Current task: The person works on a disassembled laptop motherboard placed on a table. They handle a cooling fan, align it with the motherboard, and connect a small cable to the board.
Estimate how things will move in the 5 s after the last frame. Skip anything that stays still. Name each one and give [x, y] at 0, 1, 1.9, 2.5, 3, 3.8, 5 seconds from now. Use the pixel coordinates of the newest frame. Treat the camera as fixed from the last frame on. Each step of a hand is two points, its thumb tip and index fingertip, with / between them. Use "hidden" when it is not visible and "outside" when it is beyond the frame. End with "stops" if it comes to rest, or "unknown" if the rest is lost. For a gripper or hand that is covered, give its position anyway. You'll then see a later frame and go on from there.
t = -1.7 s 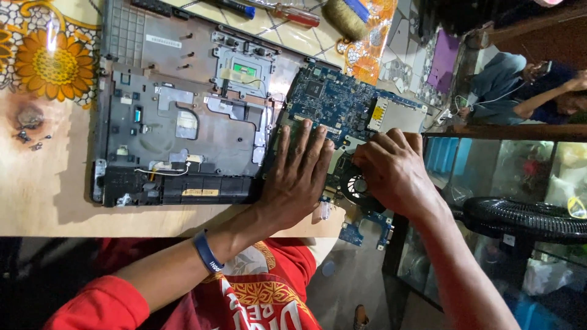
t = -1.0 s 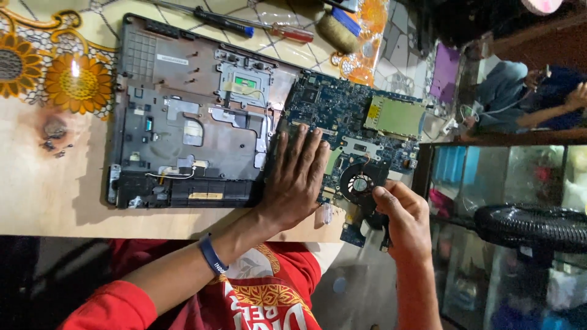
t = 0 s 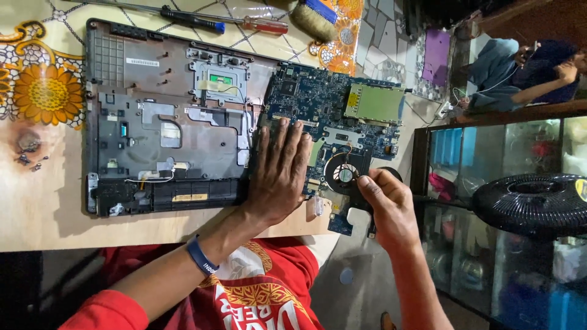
right hand: [360, 177]/[353, 182] [355, 180]/[349, 173] [362, 175]/[356, 173] [354, 173]/[345, 175] [352, 177]/[351, 191] stops

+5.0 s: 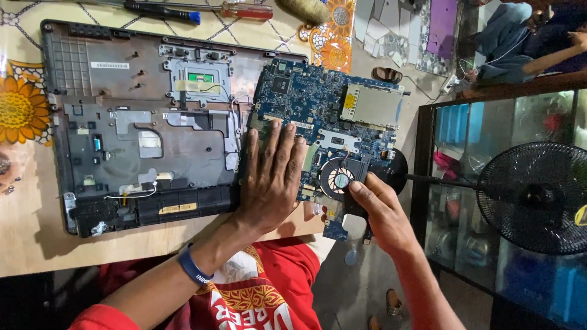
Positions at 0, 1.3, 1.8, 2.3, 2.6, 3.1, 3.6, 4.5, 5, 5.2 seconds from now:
blue laptop motherboard: [325, 127] [333, 137] [335, 142] [258, 85] [208, 79] [160, 104] [147, 119] [156, 129] [147, 127] [143, 128]
laptop cooling fan: [342, 179] [342, 178] [340, 178] [237, 93] [179, 91] [139, 116] [137, 137] [130, 158] stops
left hand: [298, 163]/[304, 140] [306, 184]/[320, 150] [309, 194]/[340, 177] [241, 166]/[252, 150] [217, 146]/[209, 132] [181, 170]/[178, 180] [167, 190]/[164, 202] [83, 244]/[85, 217] [83, 222]/[96, 192] [89, 232]/[80, 194]
right hand: [356, 187]/[343, 193] [366, 196]/[352, 186] [372, 197]/[356, 192] [341, 144]/[353, 107] [260, 146]/[269, 126] [209, 158]/[222, 117] [200, 160]/[212, 119] [193, 166]/[206, 130] [203, 157]/[205, 129] [202, 157]/[202, 131]

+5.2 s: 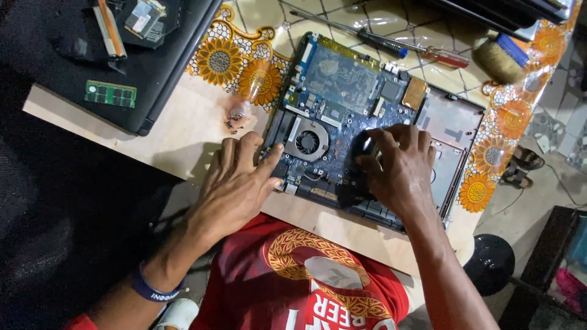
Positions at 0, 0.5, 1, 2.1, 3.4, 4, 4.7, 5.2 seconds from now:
blue laptop motherboard: [338, 121] [342, 116] [347, 114] [349, 117] [355, 119] [354, 119] [356, 113] [356, 114]
left hand: [275, 180]/[278, 151] [313, 180]/[322, 138] [302, 157]/[301, 104] [311, 160]/[320, 120] [315, 153]/[325, 124] [320, 156]/[326, 125] [307, 151]/[326, 121] [306, 155]/[328, 124]
right hand: [362, 159]/[371, 139] [362, 153]/[370, 127] [377, 159]/[383, 127] [364, 191]/[378, 154] [364, 150]/[364, 146] [364, 149]/[363, 145] [367, 147]/[365, 138] [367, 147]/[365, 139]

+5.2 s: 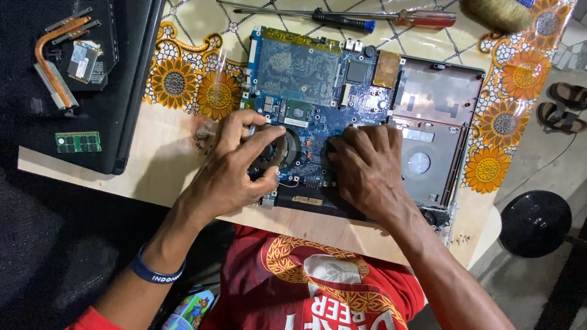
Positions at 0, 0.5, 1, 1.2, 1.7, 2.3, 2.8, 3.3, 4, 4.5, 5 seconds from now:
blue laptop motherboard: [315, 117] [319, 120] [321, 124] [321, 123] [318, 124] [319, 123] [324, 122] [319, 127] [319, 127] [315, 130] [321, 123]
left hand: [268, 171]/[284, 136] [268, 167]/[284, 123] [275, 170]/[289, 125] [275, 168]/[287, 127] [285, 179]/[280, 129] [276, 175]/[278, 129] [279, 174]/[266, 119] [277, 177]/[266, 170] [286, 156]/[237, 124] [254, 144]/[235, 156] [255, 144]/[256, 144]
right hand: [332, 152]/[330, 143] [335, 150]/[335, 144] [337, 152]/[337, 147] [337, 152]/[338, 148] [333, 154]/[334, 147] [336, 154]/[335, 145] [339, 157]/[339, 147] [334, 177]/[341, 149] [329, 170]/[338, 148] [337, 181]/[341, 149] [340, 172]/[339, 153]

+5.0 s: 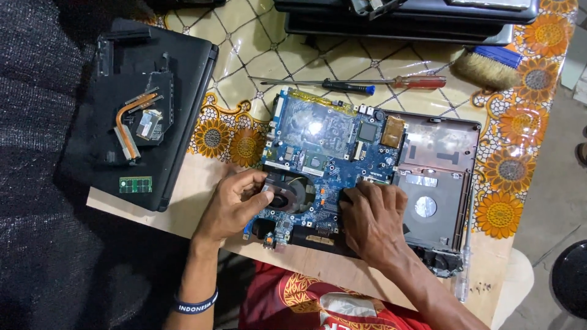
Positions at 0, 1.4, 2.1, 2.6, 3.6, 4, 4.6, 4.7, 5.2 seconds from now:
laptop cooling fan: [283, 195] [293, 195] stops
left hand: [271, 188]/[272, 187] [283, 185]/[277, 184] [281, 178]/[280, 174] [286, 186]/[277, 181] [286, 180]/[276, 193] stops
right hand: [347, 213]/[346, 195] [341, 202]/[343, 192] stops

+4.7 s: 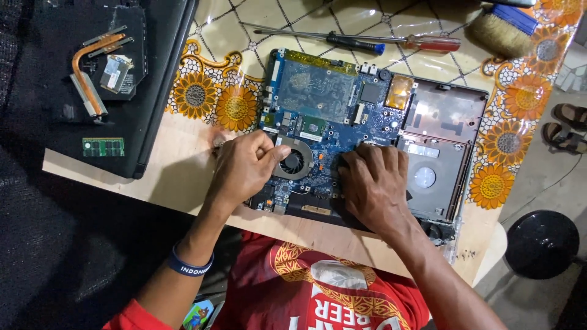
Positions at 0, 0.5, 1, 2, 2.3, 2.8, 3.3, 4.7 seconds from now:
left hand: [282, 149]/[268, 164] [283, 149]/[273, 163] [273, 142]/[265, 157] [274, 154]/[271, 162] [278, 149]/[269, 161] [273, 143]/[268, 162] [274, 145]/[270, 161] [289, 172]/[287, 155]

